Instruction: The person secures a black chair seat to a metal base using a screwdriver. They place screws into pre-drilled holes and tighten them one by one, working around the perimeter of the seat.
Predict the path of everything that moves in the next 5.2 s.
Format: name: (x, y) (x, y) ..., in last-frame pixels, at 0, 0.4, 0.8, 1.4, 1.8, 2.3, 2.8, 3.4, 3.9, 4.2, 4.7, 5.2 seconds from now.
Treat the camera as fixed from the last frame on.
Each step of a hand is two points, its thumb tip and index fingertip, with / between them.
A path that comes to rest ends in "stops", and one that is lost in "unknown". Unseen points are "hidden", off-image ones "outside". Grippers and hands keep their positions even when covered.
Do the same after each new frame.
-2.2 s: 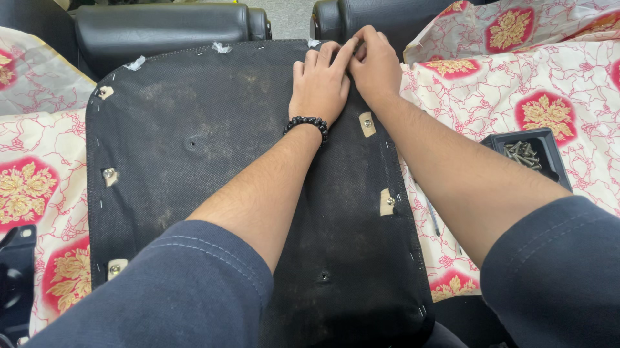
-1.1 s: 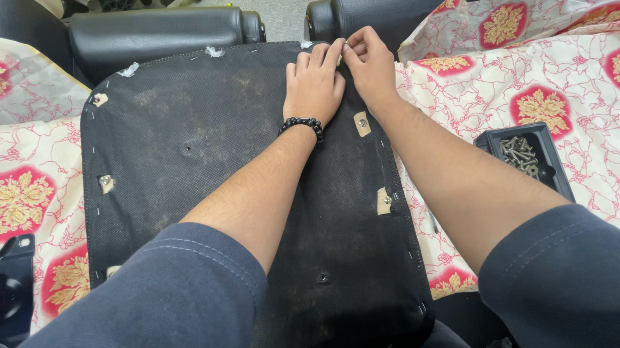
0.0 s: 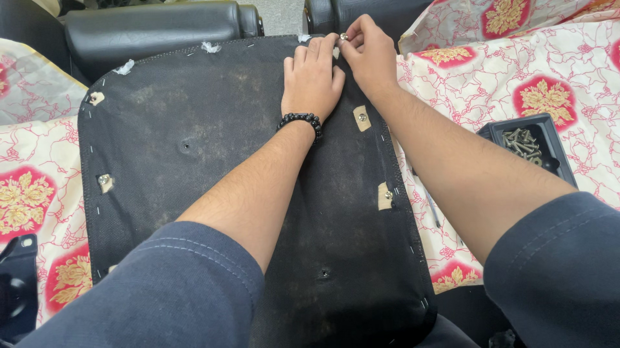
right hand: (340, 43)/(348, 36) (341, 42)/(350, 37) (339, 42)/(349, 36) (339, 46)/(352, 40) (341, 45)/(351, 39) (350, 39)/(347, 37) (349, 34)/(346, 33) (348, 37)/(350, 38) (348, 38)/(349, 33) (350, 35)/(350, 33) (345, 44)/(352, 39) (346, 43)/(349, 40)

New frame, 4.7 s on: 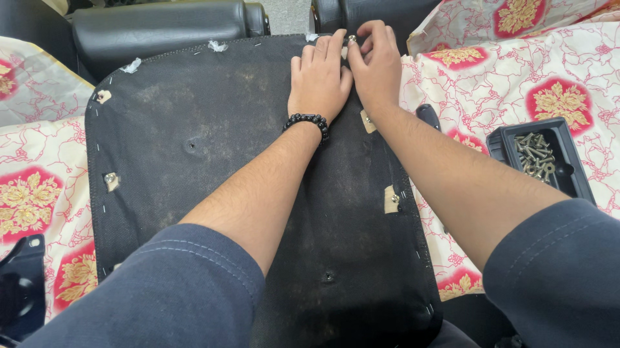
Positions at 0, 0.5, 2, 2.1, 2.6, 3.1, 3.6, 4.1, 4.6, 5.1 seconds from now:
left hand: (343, 67)/(340, 29) (344, 68)/(346, 34) (344, 69)/(344, 40) stops

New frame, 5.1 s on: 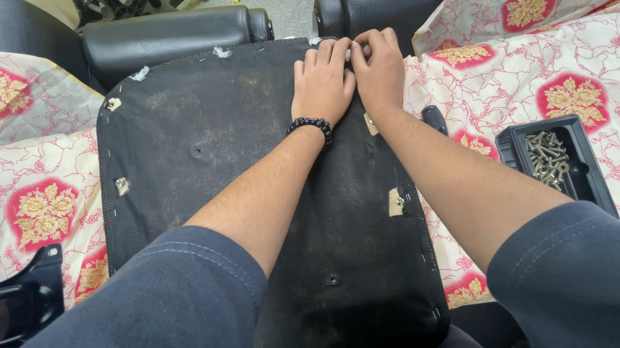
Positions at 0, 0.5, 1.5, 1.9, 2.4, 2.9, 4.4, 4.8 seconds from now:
small silver screw: (351, 43) (352, 43) (352, 43) (351, 41) hidden hidden (338, 41) (334, 43)
long screwdriver with black handle: (435, 120) (435, 120) (435, 120) (435, 120) (435, 120) (435, 120) (445, 31) (431, 4)
left hand: (344, 71)/(344, 41) (347, 71)/(346, 40) (344, 71)/(345, 32) (341, 68)/(345, 32) (362, 42)/(357, 33) (346, 45)/(345, 44) (345, 52)/(335, 40) (341, 46)/(333, 36)
right hand: (356, 44)/(359, 46) (356, 45)/(364, 48) (357, 40)/(364, 53) (374, 42)/(369, 48) (470, 120)/(464, 119) (456, 172)/(465, 163) (409, 50)/(420, 45) (395, 13)/(403, 9)

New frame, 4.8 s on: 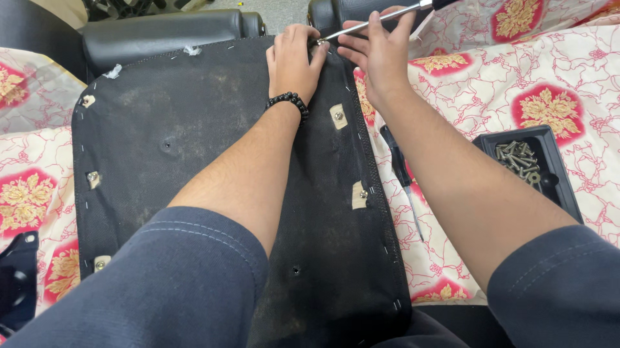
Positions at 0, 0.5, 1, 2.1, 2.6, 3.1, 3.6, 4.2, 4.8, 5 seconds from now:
long screwdriver with black handle: (412, 8) (397, 2) (378, 6) outside outside outside outside outside outside outside
right hand: (376, 15)/(385, 12) (368, 13)/(376, 4) (365, 11)/(372, 1) (315, 12)/(322, 15) (312, 14)/(322, 14) (317, 11)/(323, 14) (314, 10)/(326, 14) (319, 19)/(325, 16) (319, 25)/(328, 20) (323, 23)/(325, 19)

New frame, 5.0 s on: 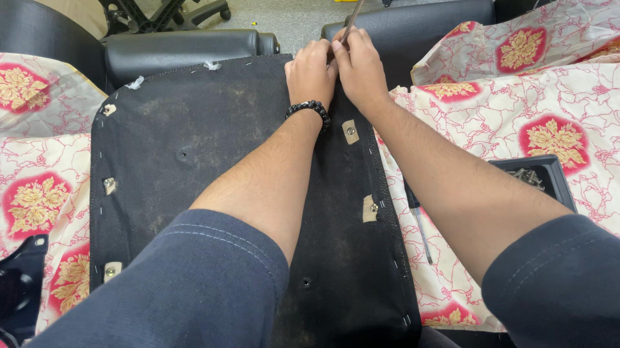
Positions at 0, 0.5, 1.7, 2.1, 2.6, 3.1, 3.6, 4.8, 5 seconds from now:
long screwdriver with black handle: (353, 17) (347, 17) (348, 15) (346, 15) (341, 16) (336, 16) (341, 17) (344, 7) (342, 4)
right hand: (338, 44)/(340, 41) (336, 33)/(344, 33) (341, 32)/(343, 31) (337, 30)/(345, 30) (334, 31)/(344, 31) (329, 30)/(341, 29) (334, 31)/(335, 29) (336, 33)/(342, 28) (341, 32)/(340, 25)

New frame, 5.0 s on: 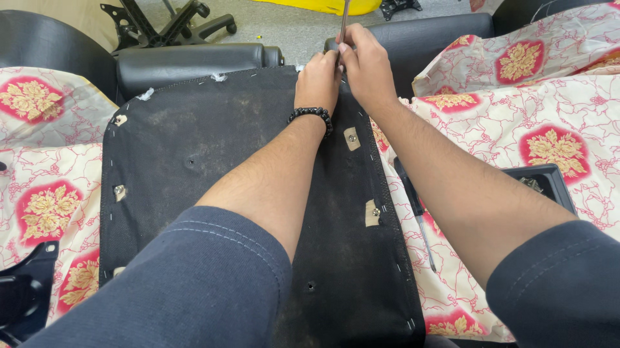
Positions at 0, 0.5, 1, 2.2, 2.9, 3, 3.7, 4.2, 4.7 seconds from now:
long screwdriver with black handle: (345, 19) (359, 18) (349, 28) (349, 35) (352, 34) (351, 34) (345, 28) (346, 33) (344, 35)

